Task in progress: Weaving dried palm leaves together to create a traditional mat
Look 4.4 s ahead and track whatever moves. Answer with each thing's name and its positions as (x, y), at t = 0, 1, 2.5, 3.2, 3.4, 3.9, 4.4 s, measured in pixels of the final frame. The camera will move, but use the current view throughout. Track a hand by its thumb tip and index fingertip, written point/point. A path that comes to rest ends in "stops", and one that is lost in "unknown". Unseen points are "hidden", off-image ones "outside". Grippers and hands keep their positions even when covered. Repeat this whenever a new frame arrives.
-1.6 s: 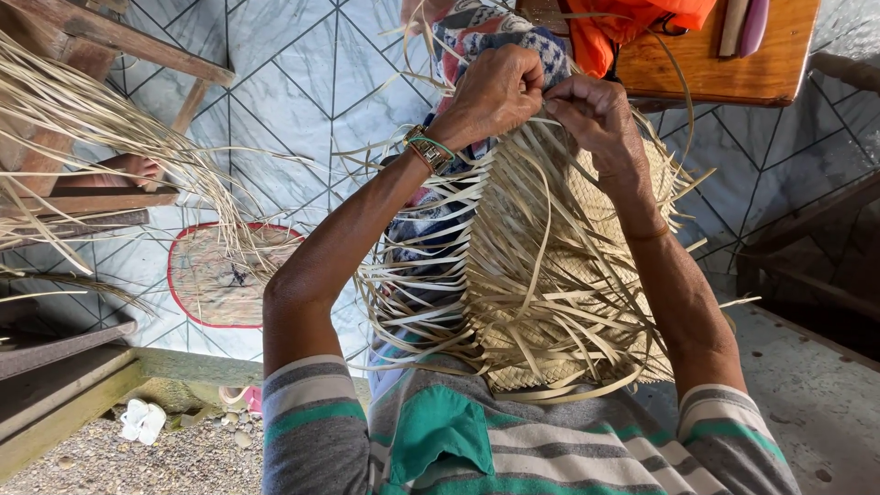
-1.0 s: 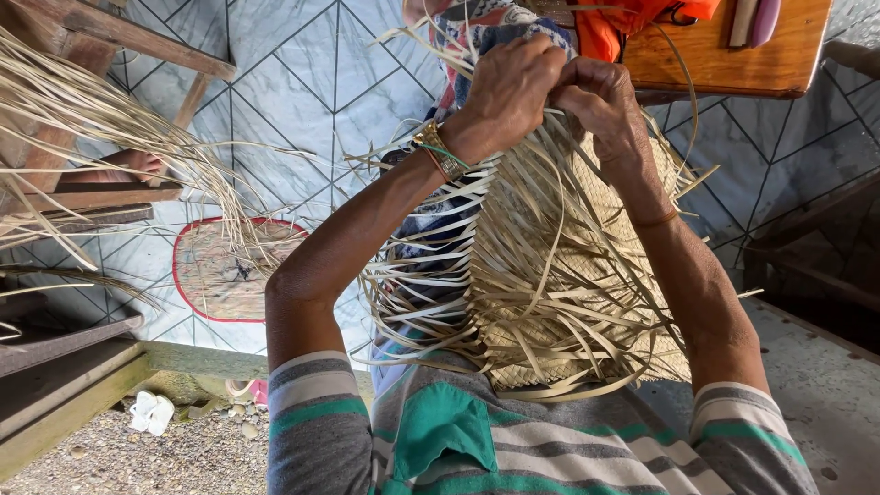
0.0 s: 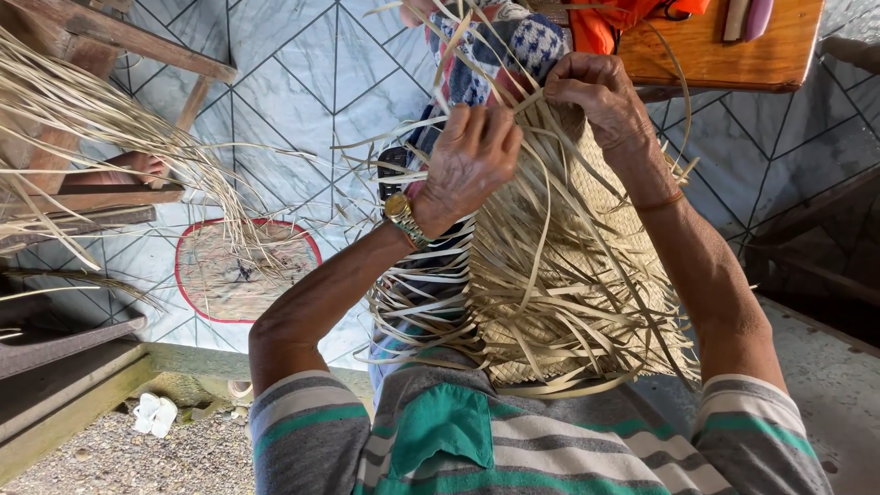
left hand: (486, 115)/(489, 135) (533, 86)/(526, 86) (533, 86)/(533, 71) (530, 116)/(523, 129) (513, 116)/(510, 110) (498, 117)/(501, 117) (511, 114)/(510, 113)
right hand: (547, 91)/(546, 85) (536, 85)/(537, 81) (520, 46)/(524, 29) (543, 97)/(544, 77) (542, 74)/(545, 60) (521, 105)/(499, 88) (526, 140)/(519, 134)

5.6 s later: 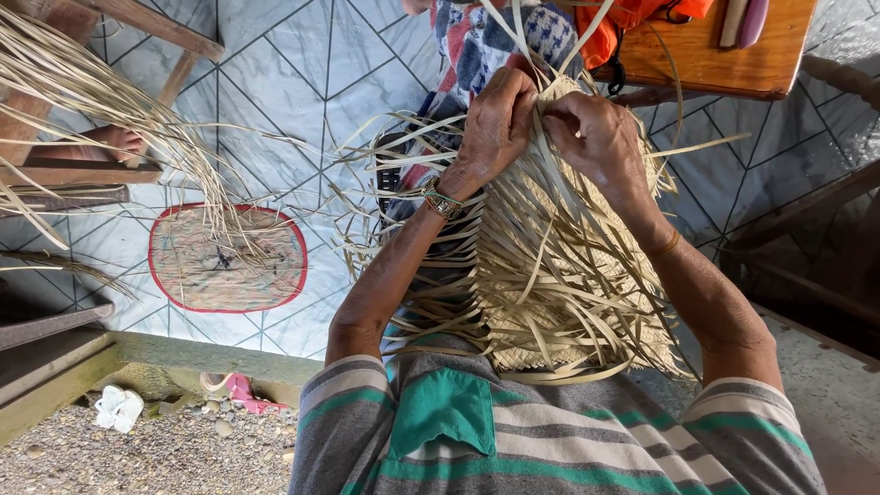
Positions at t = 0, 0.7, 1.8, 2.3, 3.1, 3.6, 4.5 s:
left hand: (529, 100)/(526, 103) (528, 101)/(529, 94) (537, 99)/(540, 87) (548, 97)/(549, 80) (541, 85)/(538, 86) (542, 90)/(547, 87) (568, 74)/(559, 81)
right hand: (548, 124)/(550, 117) (554, 81)/(545, 83) (581, 100)/(579, 89) (553, 90)/(554, 69) (568, 112)/(562, 112) (562, 73)/(563, 68) (555, 131)/(560, 90)

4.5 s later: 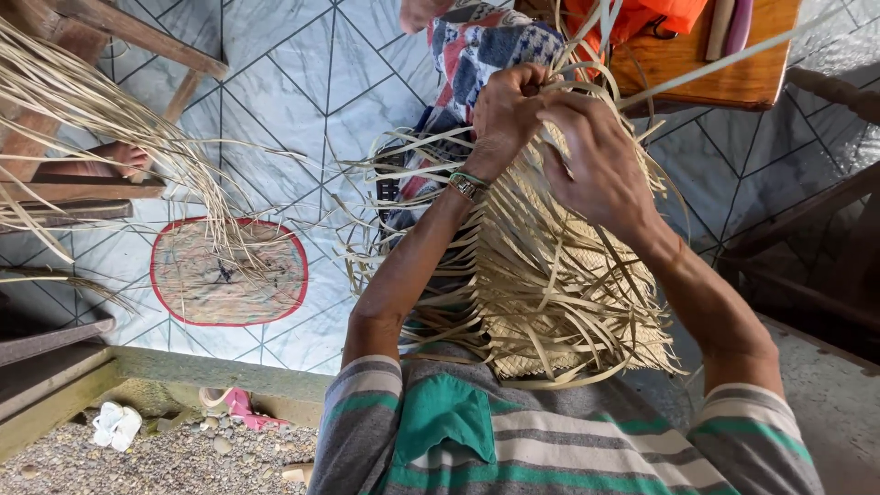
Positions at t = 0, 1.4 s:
left hand: (559, 88)/(551, 95) (527, 75)/(547, 31)

